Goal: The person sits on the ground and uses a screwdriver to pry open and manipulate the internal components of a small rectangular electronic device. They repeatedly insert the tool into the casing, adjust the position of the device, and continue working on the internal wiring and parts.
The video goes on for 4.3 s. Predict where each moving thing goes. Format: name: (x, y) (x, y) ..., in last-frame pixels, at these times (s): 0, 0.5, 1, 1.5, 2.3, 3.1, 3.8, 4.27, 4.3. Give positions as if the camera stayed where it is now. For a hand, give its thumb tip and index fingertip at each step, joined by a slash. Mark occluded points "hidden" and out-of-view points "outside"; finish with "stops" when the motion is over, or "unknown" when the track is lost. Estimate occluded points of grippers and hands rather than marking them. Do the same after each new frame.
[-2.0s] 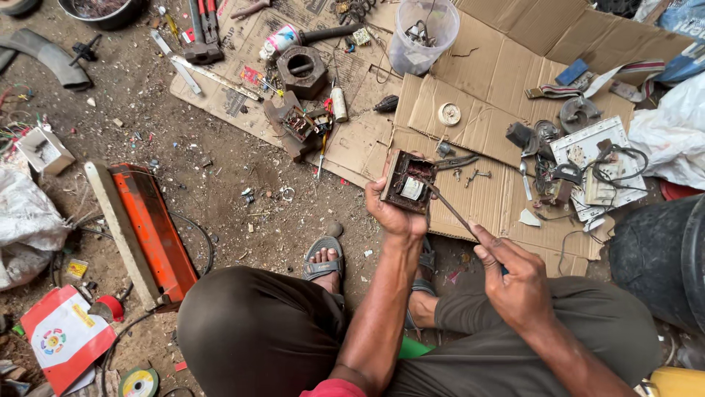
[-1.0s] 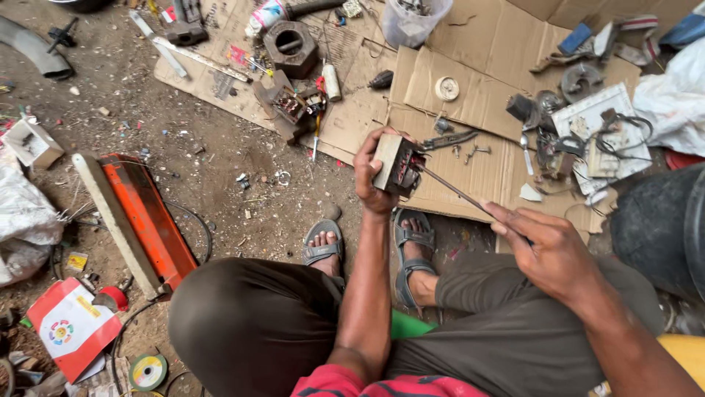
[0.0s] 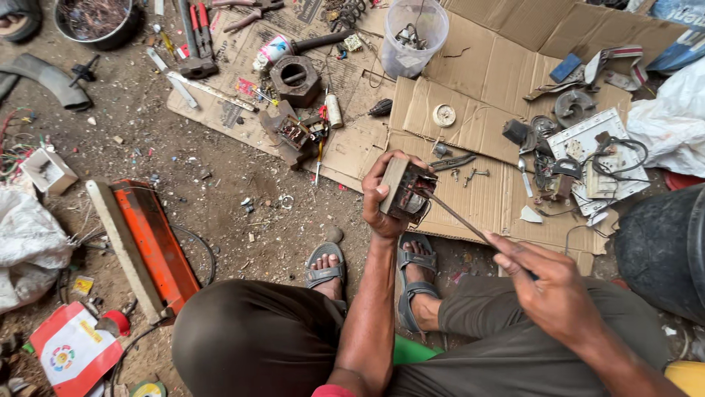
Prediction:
small rectangular transformer: (408, 191) (400, 193) (376, 193) (391, 201) (407, 209) (408, 215) (398, 198) (395, 203) (395, 204)
long screwdriver with blue handle: (487, 240) (493, 235) (492, 242) (490, 252) (497, 259) (491, 243) (493, 235) (476, 244) (476, 244)
left hand: (381, 188)/(405, 156) (377, 189)/(399, 158) (347, 186)/(374, 161) (357, 193)/(396, 178) (388, 197)/(421, 187) (385, 193)/(428, 196) (371, 189)/(395, 167) (356, 192)/(401, 178) (356, 191)/(401, 179)
right hand: (501, 263)/(491, 234) (508, 256)/(495, 229) (514, 269)/(506, 243) (520, 276)/(500, 246) (534, 278)/(507, 246) (521, 261)/(497, 237) (522, 261)/(502, 233) (492, 268)/(484, 244) (490, 267)/(482, 243)

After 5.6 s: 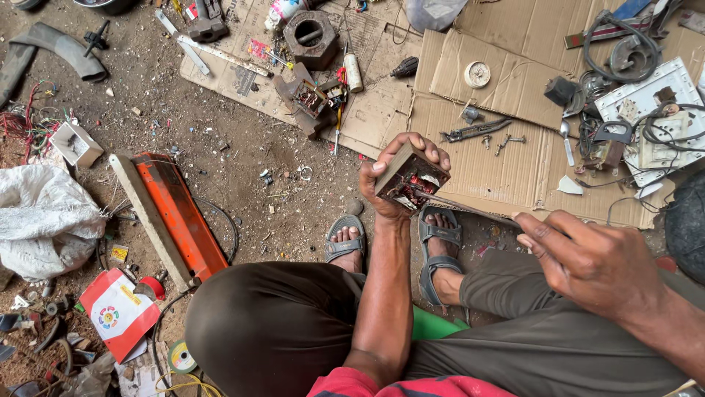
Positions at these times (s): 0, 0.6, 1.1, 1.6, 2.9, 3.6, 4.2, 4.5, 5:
small rectangular transformer: (411, 179) (412, 177) (412, 183) (418, 183) (428, 187) (426, 188) (429, 189) (439, 191) (449, 182)
long screwdriver with blue handle: (501, 221) (493, 226) (494, 224) (501, 230) (507, 238) (503, 228) (512, 214) (526, 217) (544, 205)
left hand: (377, 164)/(420, 148) (368, 166)/(419, 143) (379, 165)/(417, 148) (373, 176)/(424, 150) (385, 180)/(428, 150) (387, 177)/(427, 150) (395, 169)/(432, 147) (401, 161)/(440, 138) (411, 165)/(455, 146)
right hand: (525, 248)/(519, 221) (513, 250)/(503, 225) (519, 241)/(506, 215) (520, 254)/(509, 227) (526, 260)/(515, 234) (524, 252)/(517, 226) (538, 231)/(526, 210) (542, 223)/(534, 205) (554, 215)/(548, 202)

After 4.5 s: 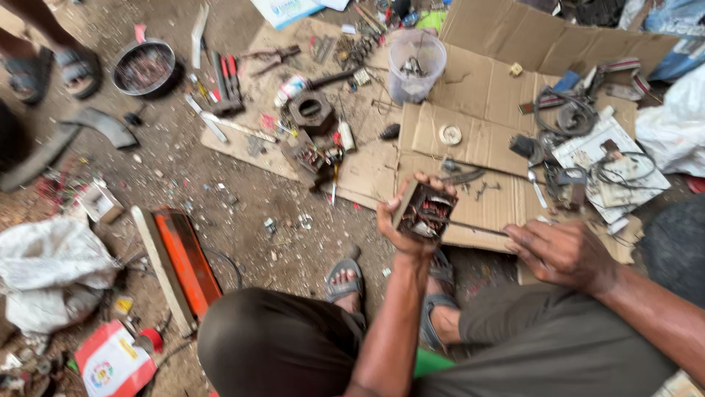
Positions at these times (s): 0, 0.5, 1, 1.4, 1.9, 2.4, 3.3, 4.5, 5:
small rectangular transformer: (424, 212) (431, 205) (428, 195) (433, 193) (419, 191) (381, 185) (432, 191) (398, 194) (396, 197)
long screwdriver with blue handle: (499, 233) (513, 223) (514, 215) (515, 213) (552, 217) (546, 192) (442, 216) (486, 198) (482, 193)
left hand: (390, 189)/(421, 168) (399, 192)/(434, 175) (400, 184)/(424, 164) (402, 185)/(421, 164) (386, 189)/(408, 163) (351, 182)/(368, 159) (402, 187)/(419, 165) (370, 185)/(395, 165) (372, 185)/(399, 169)
right hand: (513, 237)/(504, 221) (523, 231)/(516, 219) (520, 230)/(517, 216) (529, 222)/(529, 210) (560, 230)/(558, 219) (558, 184)/(534, 186) (451, 215)/(446, 196) (508, 211)/(489, 196) (519, 207)/(487, 190)

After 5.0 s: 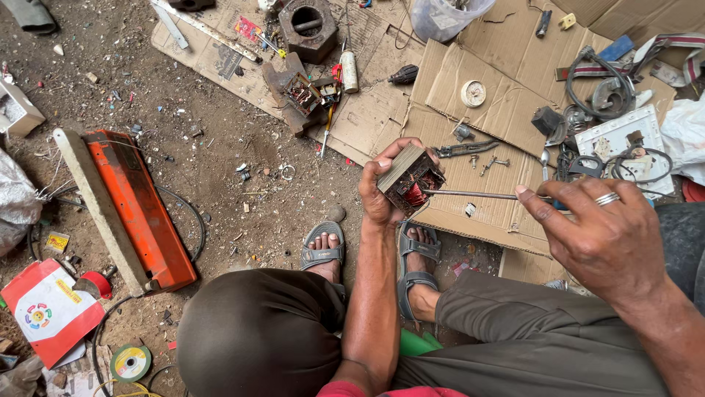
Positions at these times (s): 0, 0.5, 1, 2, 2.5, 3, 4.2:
small rectangular transformer: (411, 180) (442, 204) (459, 211) (474, 219) (483, 228) (491, 232) (450, 203)
long screwdriver with blue handle: (515, 197) (534, 184) (536, 178) (546, 199) (557, 192) (563, 192) (510, 235)
left hand: (385, 162)/(419, 146) (433, 173)/(463, 180) (448, 179)/(490, 187) (464, 179)/(501, 195) (478, 192)/(519, 208) (482, 199)/(529, 214) (418, 185)/(455, 169)
right hand: (554, 221)/(525, 197) (558, 207)/(543, 182) (570, 199)/(540, 170) (585, 213)/(588, 198) (594, 207)/(550, 184) (592, 201)/(575, 184) (528, 253)/(516, 233)

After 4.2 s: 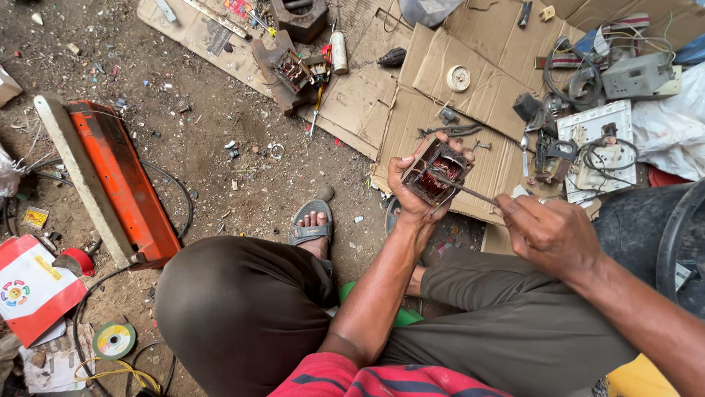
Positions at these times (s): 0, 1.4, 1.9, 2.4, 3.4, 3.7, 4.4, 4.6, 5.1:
small rectangular transformer: (437, 173) (439, 173) (441, 174) (420, 163) (447, 162) (440, 159) (432, 157) stops
long screwdriver with blue handle: (495, 203) (502, 198) (499, 199) (488, 200) (488, 159) (474, 146) (460, 142) (462, 146) (469, 136)
left hand: (407, 156)/(443, 139) (408, 159)/(449, 142) (410, 155)/(447, 138) (385, 156)/(412, 132) (415, 156)/(427, 127) (413, 159)/(420, 125) (404, 158)/(413, 122) (401, 161)/(411, 125) (395, 149)/(404, 120)
right hand: (511, 220)/(501, 201) (510, 210)/(502, 196) (511, 205)/(504, 191) (499, 216)/(491, 197) (457, 203)/(470, 154) (448, 200)/(466, 155) (446, 191)/(464, 153) (444, 194)/(460, 159) (440, 190)/(463, 135)

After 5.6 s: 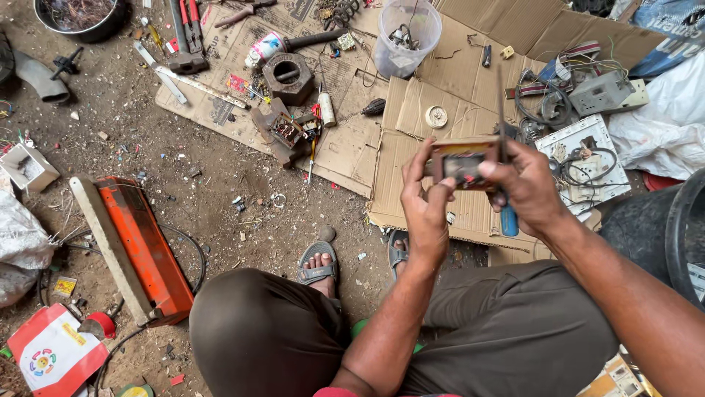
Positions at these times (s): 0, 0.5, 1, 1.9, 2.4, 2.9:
small rectangular transformer: (467, 164) (443, 186) (401, 177) (389, 178) (324, 174) (325, 155)
long screwdriver with blue handle: (504, 154) (475, 178) (483, 200) (469, 212) (529, 177) hidden
left hand: (447, 183)/(433, 144) (400, 169)/(446, 154) (358, 171)/(400, 153) (354, 174)/(374, 162) (340, 169)/(313, 169) (329, 159)/(319, 135)
right hand: (483, 167)/(481, 165) (460, 181)/(447, 166) (492, 224)/(483, 193) (483, 223)/(470, 203) (532, 212)/(527, 193) unknown

